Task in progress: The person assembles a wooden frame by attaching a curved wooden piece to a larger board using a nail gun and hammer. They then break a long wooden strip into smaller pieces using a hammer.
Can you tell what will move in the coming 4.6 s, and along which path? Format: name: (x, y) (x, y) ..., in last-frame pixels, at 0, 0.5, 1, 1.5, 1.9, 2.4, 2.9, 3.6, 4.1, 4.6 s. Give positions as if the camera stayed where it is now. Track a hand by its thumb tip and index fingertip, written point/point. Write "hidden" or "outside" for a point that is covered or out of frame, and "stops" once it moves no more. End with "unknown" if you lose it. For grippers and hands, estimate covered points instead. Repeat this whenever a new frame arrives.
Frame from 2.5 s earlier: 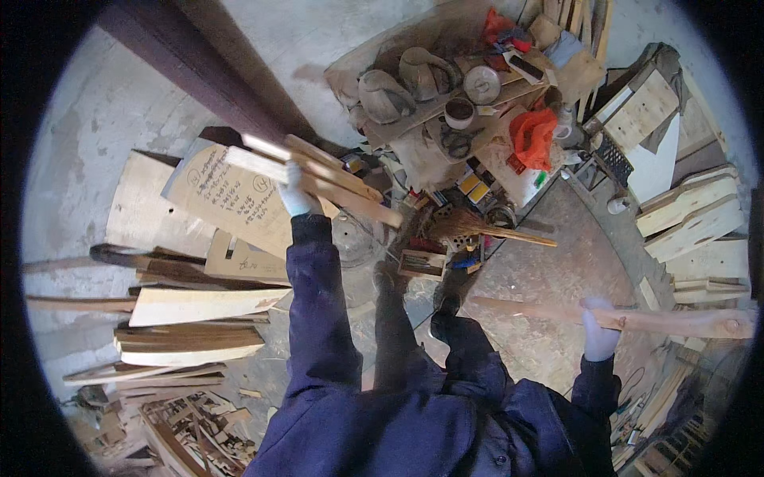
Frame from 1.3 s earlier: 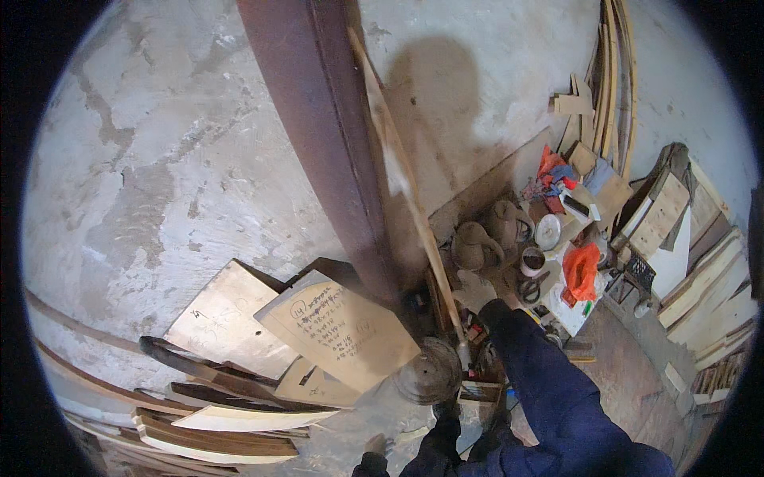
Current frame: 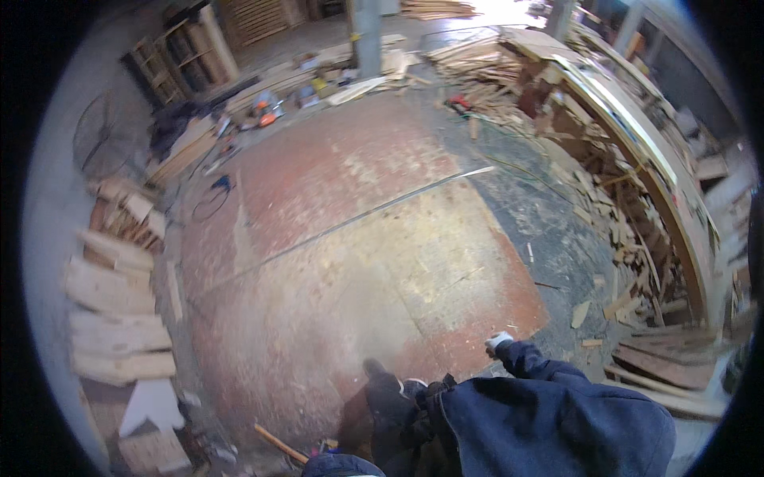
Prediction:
grey pneumatic nail gun: hidden (623, 126) (623, 126) (623, 126) (623, 126) (623, 126) (623, 122) (624, 125) (669, 169) (671, 186)
left hand: outside (424, 222)/(428, 224) (490, 157)/(490, 163) (528, 135)/(527, 142) (558, 105)/(560, 109) (599, 125)/(599, 130) (610, 115)/(610, 119) (608, 113)/(608, 117) (604, 113)/(603, 116) (593, 100)/(592, 103)
right hand: (484, 340)/(483, 347) (468, 318)/(472, 321) (517, 290)/(516, 292) (556, 230)/(555, 235) (559, 214)/(555, 217) (632, 168)/(631, 169) (624, 124)/(627, 125) (623, 122)/(623, 126) (668, 173)/(668, 180) (666, 193)/(670, 198)

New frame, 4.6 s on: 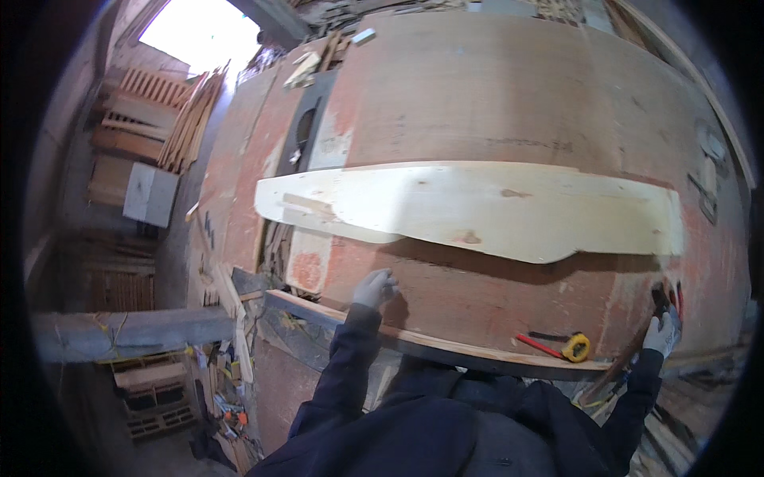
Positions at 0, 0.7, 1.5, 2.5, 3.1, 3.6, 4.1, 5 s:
grey pneumatic nail gun: (668, 317) (657, 343) stops
curved wooden frame with knotted plywood face: (519, 211) (505, 212) (422, 223) (416, 254) (426, 269) (424, 265) (437, 253) (431, 274)
curved plywood sheet with red marking: (304, 203) (309, 196) hidden hidden (468, 191) (445, 184) (419, 177) (454, 220)
left hand: (384, 272)/(389, 271) (328, 219)/(330, 216) (253, 200)/(251, 198) (252, 184)/(256, 191) (240, 190)/(250, 202) (240, 191)/(252, 202) (214, 188)/(229, 193) (250, 206)/(255, 210)
right hand: (657, 319)/(666, 314) (581, 257)/(579, 269) (580, 239)/(594, 238) (625, 252)/(625, 255) (616, 234)/(620, 242) (588, 196)/(597, 211) (651, 197)/(636, 200) (611, 275)/(610, 269)

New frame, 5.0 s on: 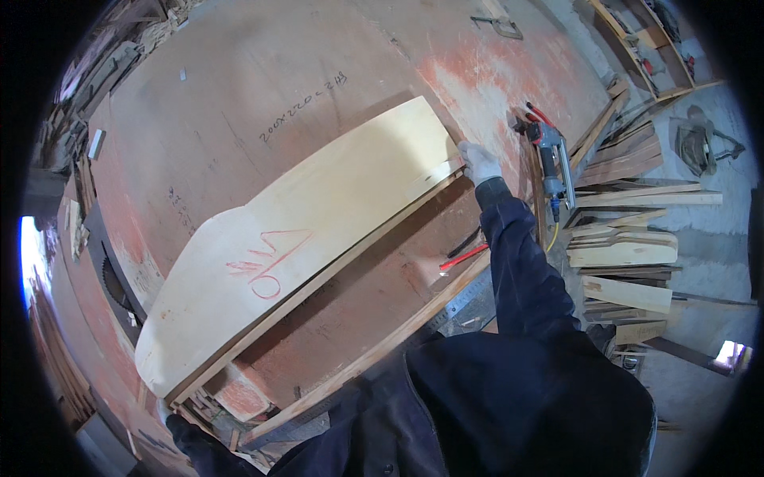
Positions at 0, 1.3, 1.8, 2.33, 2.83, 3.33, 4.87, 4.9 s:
curved plywood sheet with red marking: (292, 233) (238, 276) (239, 282) (282, 234) (282, 220) (277, 234) stops
left hand: (153, 392)/(159, 389) (161, 396)/(157, 393) (174, 400)/(173, 397) (163, 402)/(158, 400) (159, 401)/(154, 400) (160, 409)/(155, 407) (157, 404)/(154, 398) (152, 400)/(149, 394)
right hand: (467, 149)/(460, 144) (498, 111)/(502, 108) (499, 122)/(498, 120) (473, 163)/(467, 153) (473, 169)/(464, 159) (473, 174)/(467, 158) (492, 139)/(495, 132) (492, 139)/(495, 132)

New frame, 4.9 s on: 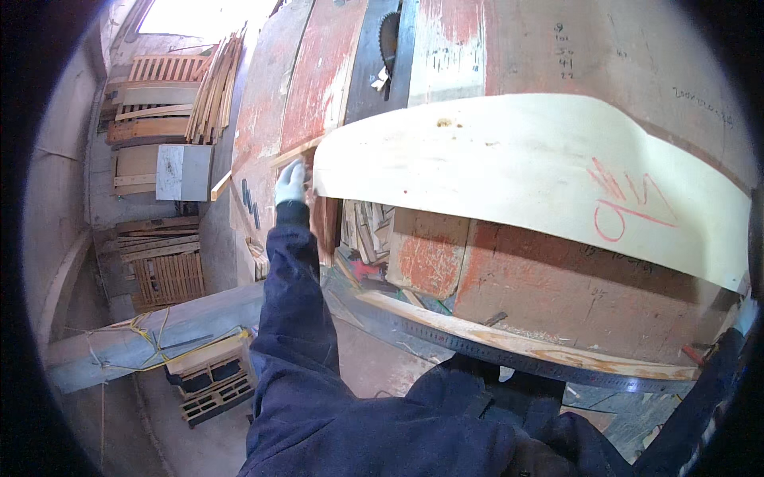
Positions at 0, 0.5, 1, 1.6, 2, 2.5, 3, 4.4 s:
curved plywood sheet with red marking: (555, 169) (558, 190) (567, 191) (573, 158) (562, 159) (557, 162) (567, 204) (567, 204)
left hand: (300, 166)/(302, 161) (315, 155)/(315, 151) (305, 149)/(295, 145) (726, 184)/(719, 171) (722, 179)/(716, 169) (727, 199)/(733, 183) (728, 204)/(736, 189) (731, 205)/(738, 187)
right hand: (745, 286)/(748, 283) (746, 280)/(748, 280) (737, 279)/(737, 280) (738, 269)/(737, 272) unknown

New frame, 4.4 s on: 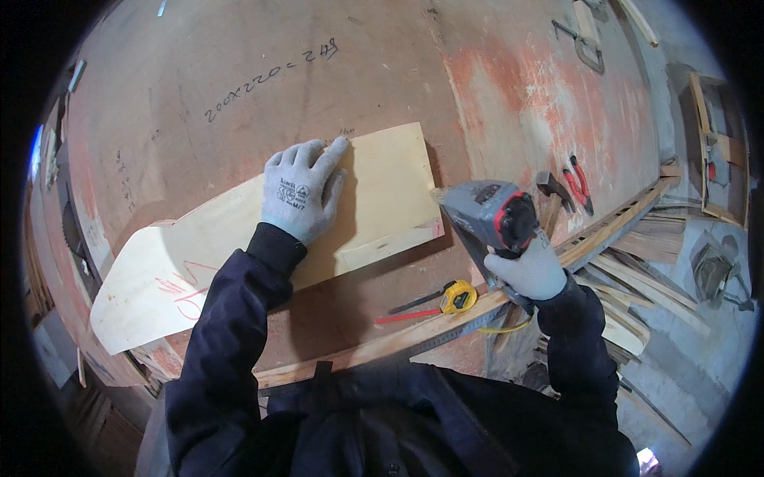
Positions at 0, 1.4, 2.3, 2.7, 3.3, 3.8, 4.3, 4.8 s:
grey pneumatic nail gun: (489, 233) (476, 282) (401, 351) (296, 333) (426, 316) (527, 236) (510, 233) (464, 266)
curved plywood sheet with red marking: (263, 238) (263, 238) (263, 238) (254, 184) (319, 179) (313, 178) (305, 183) (308, 185)
left hand: (333, 175)/(340, 142) (340, 168)/(345, 137) (158, 260)/(141, 248) (114, 328)/(114, 318) (137, 327)/(136, 317) (134, 320)/(134, 316) stops
right hand: (495, 261)/(494, 244) (476, 310)/(472, 303) (402, 363)/(405, 351) (303, 344)/(307, 342) (420, 318)/(422, 311) (524, 234)/(522, 231) (499, 236)/(499, 238) (455, 279)/(455, 270)

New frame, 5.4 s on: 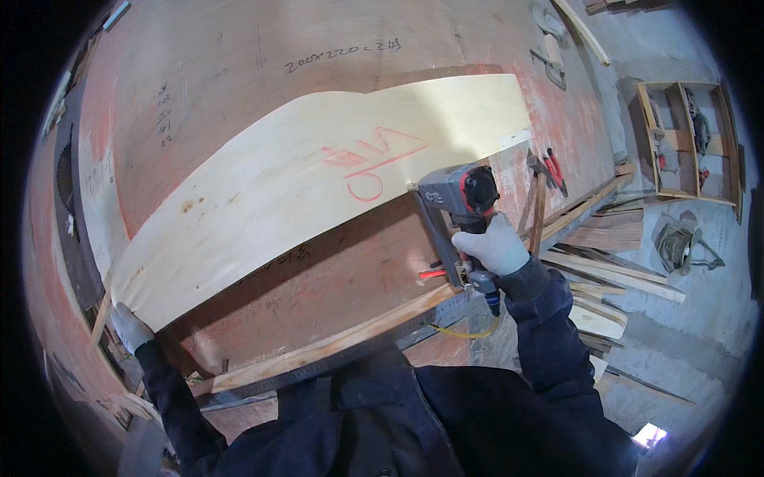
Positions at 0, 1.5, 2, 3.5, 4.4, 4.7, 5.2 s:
grey pneumatic nail gun: (460, 217) (264, 306) (205, 330) (124, 323) (159, 336) (217, 327) (359, 277)
curved plywood sheet with red marking: (328, 167) (195, 234) (195, 234) (195, 234) (195, 234) (195, 234) (243, 217)
left hand: (118, 304)/(116, 302) (131, 293)/(122, 290) (131, 298)/(125, 289) (138, 361)/(132, 351) (136, 359)/(131, 349) (127, 264)/(123, 257) (143, 284)/(146, 285)
right hand: (453, 239)/(457, 240) (275, 340)/(283, 336) (216, 359)/(222, 356) (137, 346)/(139, 340) (174, 369)/(173, 352) (232, 366)/(233, 350) (353, 314)/(367, 303)

